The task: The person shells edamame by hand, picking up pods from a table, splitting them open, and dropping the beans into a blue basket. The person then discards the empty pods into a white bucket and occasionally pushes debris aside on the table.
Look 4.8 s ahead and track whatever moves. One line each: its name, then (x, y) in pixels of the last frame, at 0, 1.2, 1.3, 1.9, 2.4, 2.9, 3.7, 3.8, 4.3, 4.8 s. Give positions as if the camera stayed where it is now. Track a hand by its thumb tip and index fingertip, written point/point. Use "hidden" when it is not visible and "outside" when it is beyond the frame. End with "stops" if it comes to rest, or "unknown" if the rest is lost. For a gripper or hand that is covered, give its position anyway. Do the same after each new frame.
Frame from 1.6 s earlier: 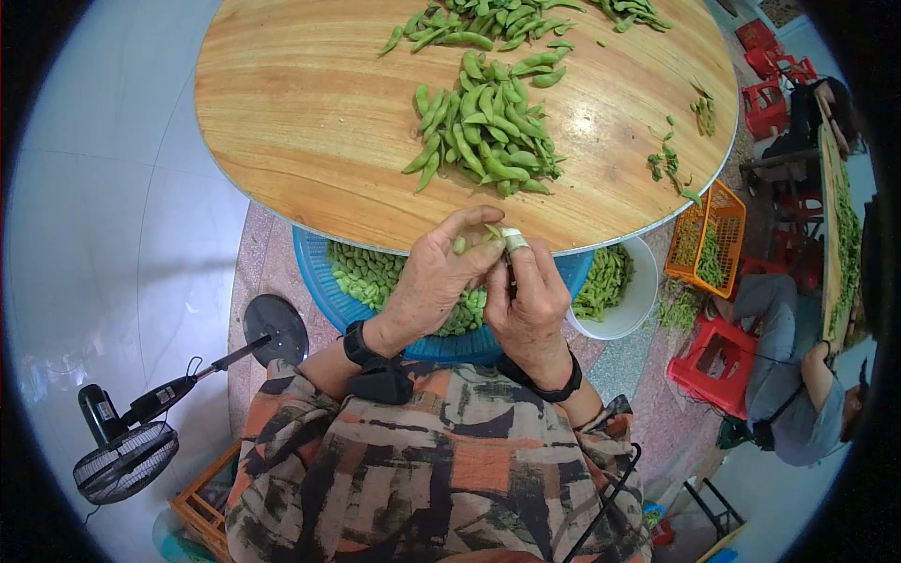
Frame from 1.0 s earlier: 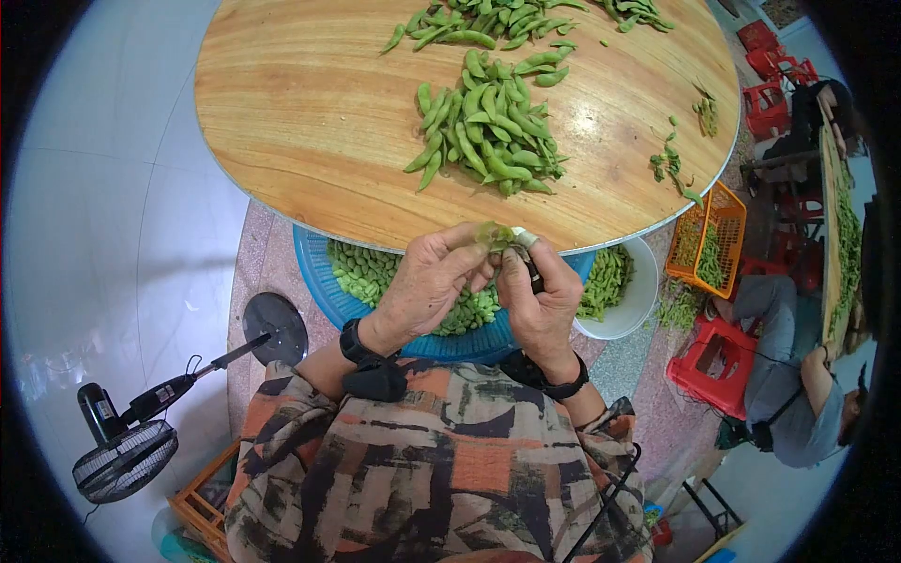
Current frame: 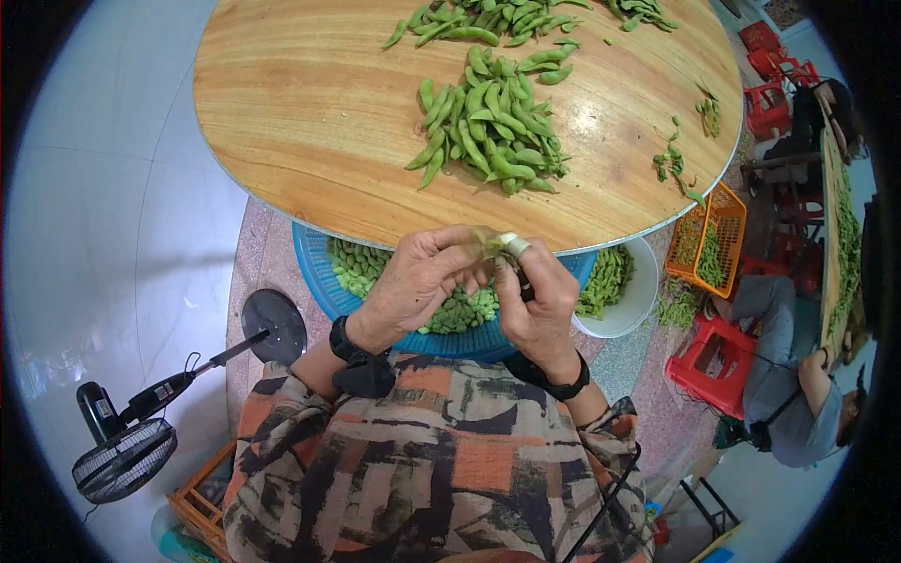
green edamame pod: (489, 242) (664, 256) (665, 266) hidden hidden hidden hidden hidden hidden hidden
green edamame pod: (425, 152) (425, 152) (425, 152) (457, 184) (492, 229) (492, 246) (491, 259) (492, 258) (494, 243) (499, 259)
small black-handled blade: (522, 280) (682, 285) (684, 293) (584, 255) (536, 256) (535, 272) (538, 272) (541, 268) (529, 264) (527, 270)
left hand: (474, 242)/(497, 241) (446, 245)/(484, 272) (451, 278)/(472, 289) (451, 196)/(452, 191) (470, 229)/(475, 226) (494, 254)/(496, 260) (473, 268)/(485, 258) (468, 263)/(479, 253) (469, 256)/(468, 257) (472, 267)/(478, 283)
right hand: (503, 263)/(503, 240) (669, 270)/(670, 251) (668, 279)/(670, 264) (561, 243)/(553, 216) (508, 247)/(497, 221) (507, 258)/(498, 239) (500, 267)/(503, 244) (504, 261)/(505, 236) (500, 254)/(485, 258) (509, 267)/(490, 267)

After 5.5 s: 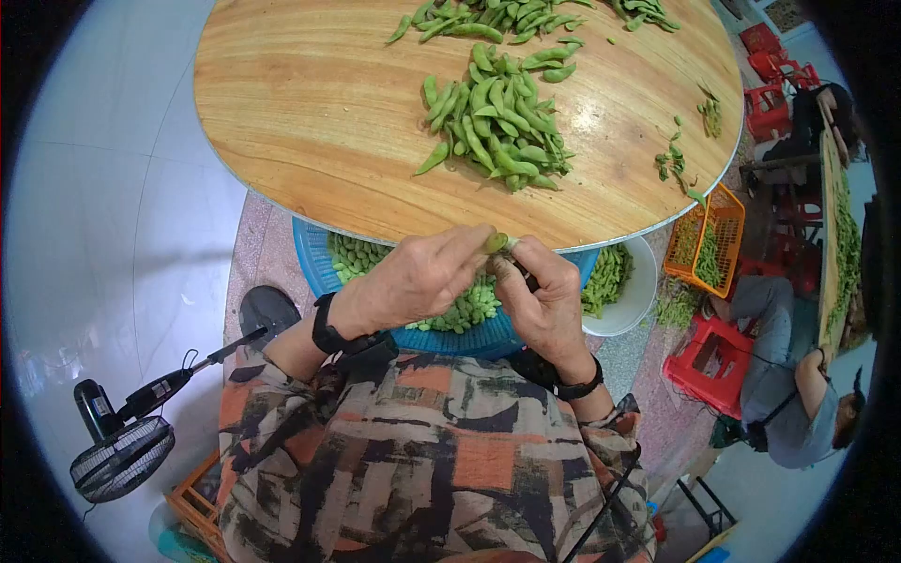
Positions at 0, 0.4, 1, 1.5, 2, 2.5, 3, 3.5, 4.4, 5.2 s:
green edamame pod: (432, 159) (432, 159) (435, 149) (404, 156) (410, 159) (460, 209) (486, 228) (485, 251) hidden hidden
small black-handled blade: (527, 274) (530, 275) hidden hidden hidden hidden (535, 255) (522, 280) (654, 292) (547, 224)
left hand: (481, 264)/(488, 239) (468, 262)/(501, 234) (426, 159)/(417, 148) (406, 167)/(403, 162) (411, 172)/(409, 156) (455, 220)/(461, 210) (472, 233)/(468, 230) (488, 259)/(479, 265) (484, 230)/(492, 213) (487, 201)/(492, 196)
right hand: (500, 270)/(501, 266) (507, 259)/(501, 243) (624, 315)/(607, 302) (745, 479)/(725, 525) (738, 478)/(745, 509) (514, 215)/(499, 191) (503, 243)/(487, 223) (500, 265)/(490, 250) (641, 284)/(639, 264) (516, 211)/(501, 197)

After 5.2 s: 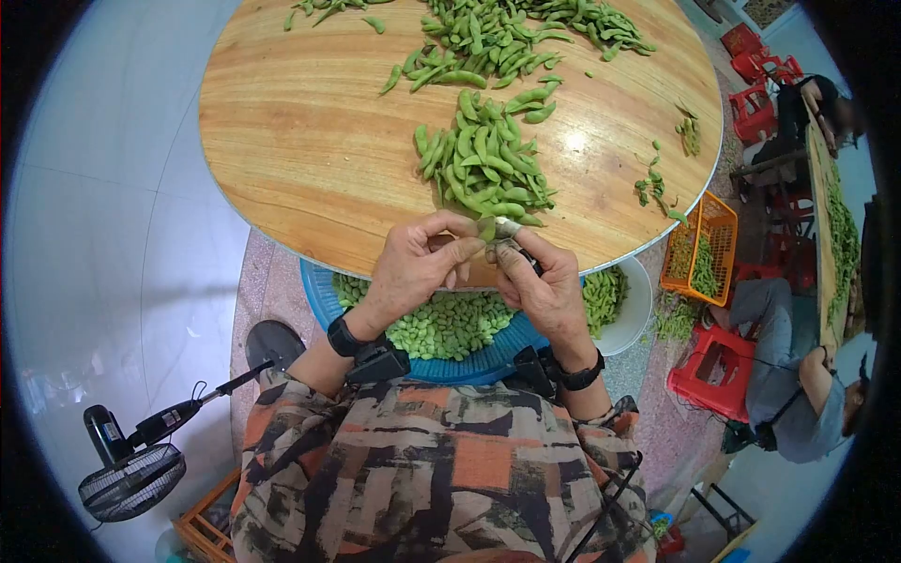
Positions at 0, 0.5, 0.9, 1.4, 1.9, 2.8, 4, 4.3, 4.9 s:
green edamame pod: (486, 229) (495, 273) (486, 266) (476, 270) (470, 263) hidden hidden hidden hidden
small black-handled blade: (529, 260) (527, 278) (525, 292) (504, 298) (494, 308) (642, 303) (542, 273) (522, 285) (523, 310)
left hand: (476, 243)/(481, 237) (477, 275)/(485, 275) (482, 278)/(485, 269) (472, 267)/(473, 285) (466, 269)/(477, 270) (500, 215)/(503, 193) (489, 273)/(491, 281) (488, 266)/(496, 267) (478, 303)/(489, 292)
right hand: (501, 250)/(488, 238) (514, 271)/(495, 265) (502, 282)/(496, 267) (491, 282)/(487, 267) (485, 285)/(481, 268) (637, 291)/(640, 268) (513, 271)/(499, 257) (499, 278)/(504, 242) (501, 292)/(496, 267)

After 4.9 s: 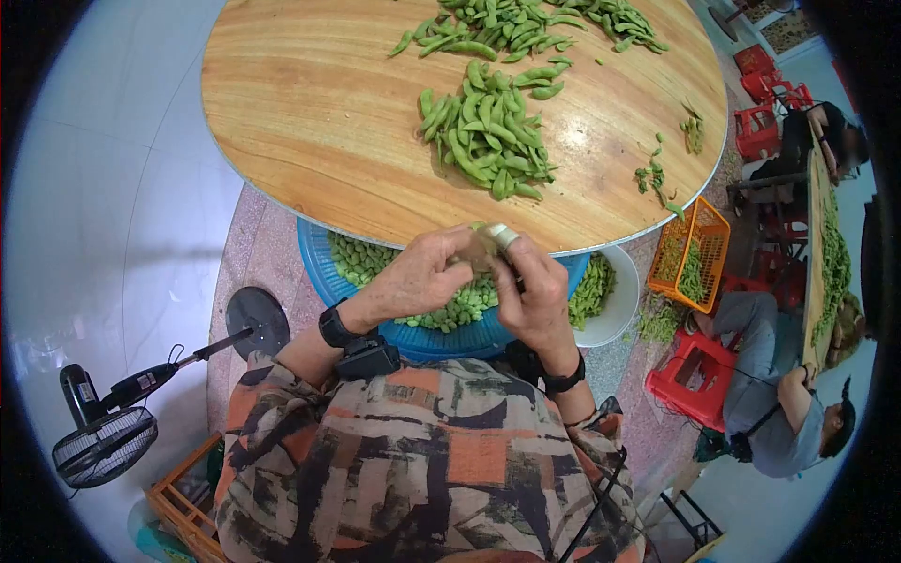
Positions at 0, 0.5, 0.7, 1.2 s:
green edamame pod: (483, 245) (584, 278) hidden hidden
small black-handled blade: (517, 279) (626, 286) (652, 297) (556, 242)
left hand: (469, 270)/(481, 261) (474, 276)/(484, 268) (506, 194)/(500, 182) (486, 197)/(492, 182)
right hand: (495, 258)/(492, 231) (604, 281)/(601, 263) (644, 283)/(647, 275) (536, 227)/(527, 209)

